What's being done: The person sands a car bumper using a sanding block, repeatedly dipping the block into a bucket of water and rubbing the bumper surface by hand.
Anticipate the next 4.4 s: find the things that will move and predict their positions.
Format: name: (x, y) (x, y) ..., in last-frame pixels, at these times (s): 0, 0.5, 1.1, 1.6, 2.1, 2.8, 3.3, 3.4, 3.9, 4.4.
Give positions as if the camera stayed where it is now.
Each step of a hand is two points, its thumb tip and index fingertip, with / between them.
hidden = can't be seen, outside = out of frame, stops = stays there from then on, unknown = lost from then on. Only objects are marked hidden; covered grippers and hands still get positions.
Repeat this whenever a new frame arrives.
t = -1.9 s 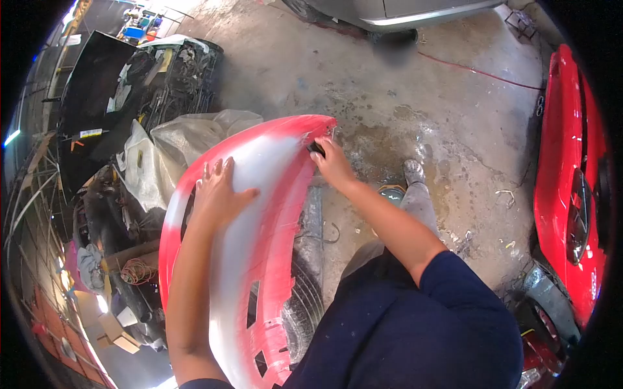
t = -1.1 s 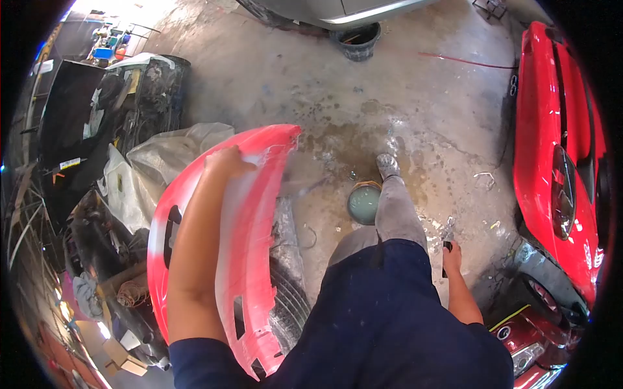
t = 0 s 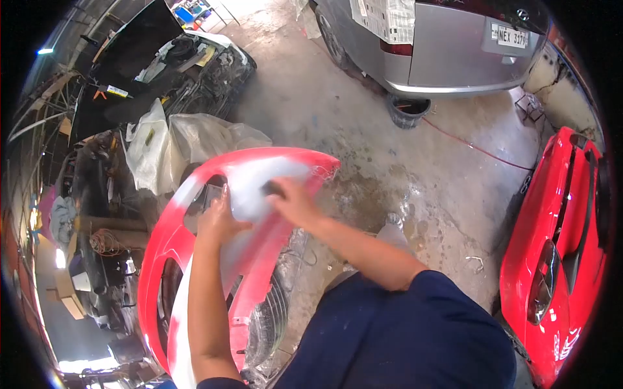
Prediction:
black sanding block: (274, 190) (247, 203) (269, 161) (232, 189) (221, 209) (209, 209) (267, 146) (256, 146) (240, 166) (241, 164)
gray sandpaper sheet: (271, 189) (244, 201) (267, 161) (230, 191) (219, 212) (208, 211) (266, 149) (255, 149) (235, 170) (236, 168)
left hand: (249, 229)/(222, 185) (245, 222)/(220, 190) (246, 219)/(219, 193) (199, 229)/(199, 234) (187, 229)/(196, 237) (193, 234)/(183, 246) (198, 235)/(186, 269) (190, 246)/(185, 285) (187, 245)/(196, 289) (204, 218)/(213, 265)
right hand: (270, 198)/(271, 182) (254, 204)/(250, 190) (274, 169)/(266, 159) (245, 195)/(227, 186) (236, 209)/(214, 208) (224, 203)/(205, 209) (275, 143)/(260, 148) (264, 143)/(249, 149) (235, 163)/(231, 168) (241, 164)/(235, 168)

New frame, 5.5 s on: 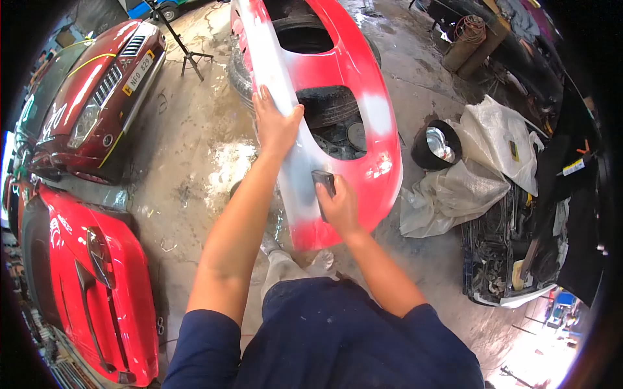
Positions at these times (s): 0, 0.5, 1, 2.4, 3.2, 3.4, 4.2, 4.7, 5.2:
black sanding block: (324, 188) (323, 148) (322, 177) (325, 171) (323, 200) (320, 170) (321, 173) (360, 235) (347, 231)
gray sandpaper sheet: (323, 180) (322, 137) (320, 172) (322, 165) (322, 196) (318, 165) (318, 168) (363, 224) (348, 220)
left hand: (300, 106)/(259, 87) (299, 105)/(258, 87) (300, 105)/(258, 85) (300, 104)/(259, 86) (302, 106)/(260, 88) (300, 106)/(259, 87) (300, 105)/(261, 87) (315, 161)/(275, 131) (318, 205)/(281, 176)
right hand: (318, 178)/(325, 172) (318, 143)/(329, 144) (317, 181)/(325, 175) (320, 178)/(328, 170) (320, 199)/(326, 190) (316, 174)/(324, 166) (317, 179)/(324, 170) (361, 224)/(363, 222) (351, 223)/(347, 217)

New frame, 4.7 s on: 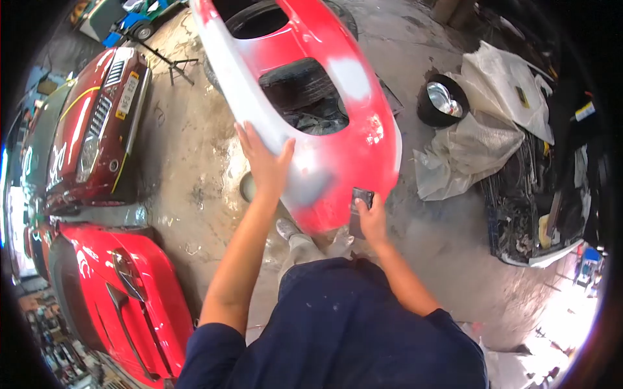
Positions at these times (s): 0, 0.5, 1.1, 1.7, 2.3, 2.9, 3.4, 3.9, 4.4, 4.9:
black sanding block: (360, 211) (342, 209) (316, 173) (311, 175) (312, 161) (312, 163) (313, 155) (315, 158) (315, 189) (309, 172)
gray sandpaper sheet: (362, 198) (341, 198) (315, 165) (311, 170) (312, 157) (311, 159) (312, 151) (314, 154) (314, 185) (308, 169)
left hand: (292, 143)/(244, 124) (308, 187)/(262, 166) (298, 127)/(287, 123) (310, 133)/(283, 133) (304, 128)/(284, 129) (301, 129)/(286, 130) (302, 128)/(285, 130) (303, 129)/(285, 127) (308, 125)/(288, 127) (309, 125)/(288, 127)
right hand: (359, 199)/(363, 196) (345, 201)/(342, 194) (318, 171)/(323, 157) (308, 176)/(317, 166) (308, 166)/(319, 158) (309, 164)/(319, 160) (309, 163)/(319, 159) (309, 167)/(317, 164) (310, 193)/(318, 188) (307, 185)/(315, 179)

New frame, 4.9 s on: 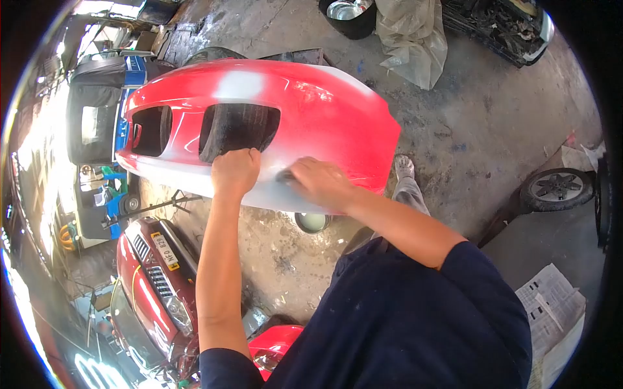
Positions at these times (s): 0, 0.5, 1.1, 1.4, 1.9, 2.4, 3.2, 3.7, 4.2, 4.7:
black sanding block: (287, 177) (297, 178) (265, 160) (325, 188) (348, 171) (355, 151) (297, 176) (279, 178) (244, 173) (283, 187)
gray sandpaper sheet: (284, 176) (294, 177) (263, 159) (320, 186) (341, 163) (347, 145) (293, 176) (271, 170) (236, 167) (279, 186)
left hand: (251, 148)/(246, 165) (252, 150)/(247, 164) (253, 152)/(248, 162) (248, 148)/(246, 154) (271, 175)/(225, 193) (306, 185)/(256, 214) (226, 185)/(212, 190) (237, 178)/(218, 195) stops
right hand: (296, 187)/(299, 176) (297, 186)/(299, 176) (277, 172)/(280, 161) (324, 194)/(328, 184) (339, 170)/(348, 163) (347, 150)/(349, 142) (291, 184)/(297, 172) (271, 181)/(276, 166) (239, 178)/(249, 168) (289, 193)/(284, 183)

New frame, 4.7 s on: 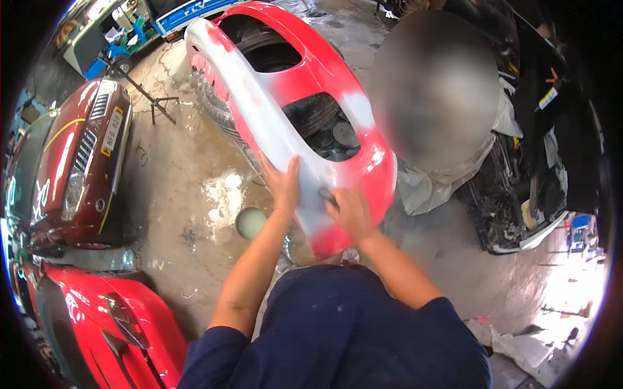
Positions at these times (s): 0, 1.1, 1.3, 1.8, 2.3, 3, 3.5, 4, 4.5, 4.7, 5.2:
black sanding block: (328, 196) (340, 219) (357, 226) (332, 203) (328, 188) (324, 198) (356, 214) (318, 174) (311, 172) (335, 206) (392, 229)
gray sandpaper sheet: (325, 194) (336, 216) (357, 215) (328, 203) (324, 187) (321, 198) (354, 212) (315, 172) (309, 169) (332, 203) (392, 224)
left hand: (296, 156)/(260, 150) (309, 162)/(260, 142) (320, 188)/(275, 164) (301, 133)/(250, 110) (294, 123)/(246, 104) (293, 124)/(248, 106) (327, 201)/(286, 179) (301, 133)/(253, 114) (291, 129)/(250, 115) (281, 133)/(251, 112) (467, 269)/(480, 240)
right hand: (328, 204)/(331, 195) (340, 224)/(341, 214) (357, 217)/(357, 211) (328, 216)/(330, 197) (321, 200)/(319, 183) (322, 211)/(325, 193) (350, 223)/(362, 205) (316, 190)/(325, 167) (309, 179)/(313, 157) (335, 213)/(337, 192) (384, 225)/(386, 210)

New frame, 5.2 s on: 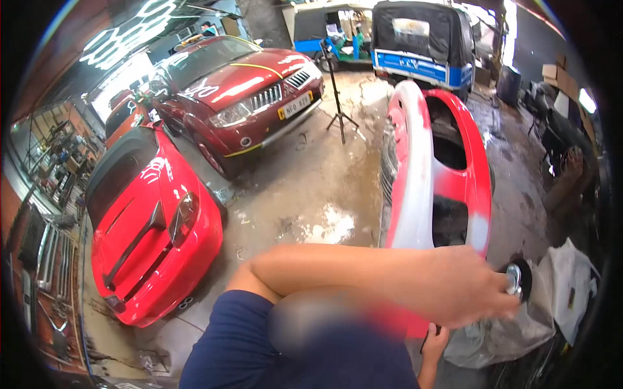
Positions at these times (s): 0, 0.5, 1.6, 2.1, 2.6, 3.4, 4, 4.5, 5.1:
black sanding block: (434, 333) hidden (431, 335) (413, 331) (388, 313) (332, 275) (344, 264) (342, 252) hidden
gray sandpaper sheet: (437, 329) hidden (433, 316) (412, 314) (370, 284) (308, 258) (321, 256) (330, 253) (335, 229)
left hand: (477, 317)/(492, 305) (496, 350)/(513, 352) (412, 315)/(411, 305) (401, 310)/(399, 306) (359, 280)/(362, 276) (307, 261)/(307, 260) (336, 266)/(338, 264) (328, 249)/(330, 251) (335, 209)/(340, 221)
right hand: (432, 324)/(442, 316) (436, 326)/(443, 317) (440, 315)/(431, 308) (419, 314)/(414, 307) (386, 299)/(385, 295) (329, 274)/(332, 277) (341, 262)/(346, 266) (337, 259)/(344, 253) (328, 231)/(339, 229)

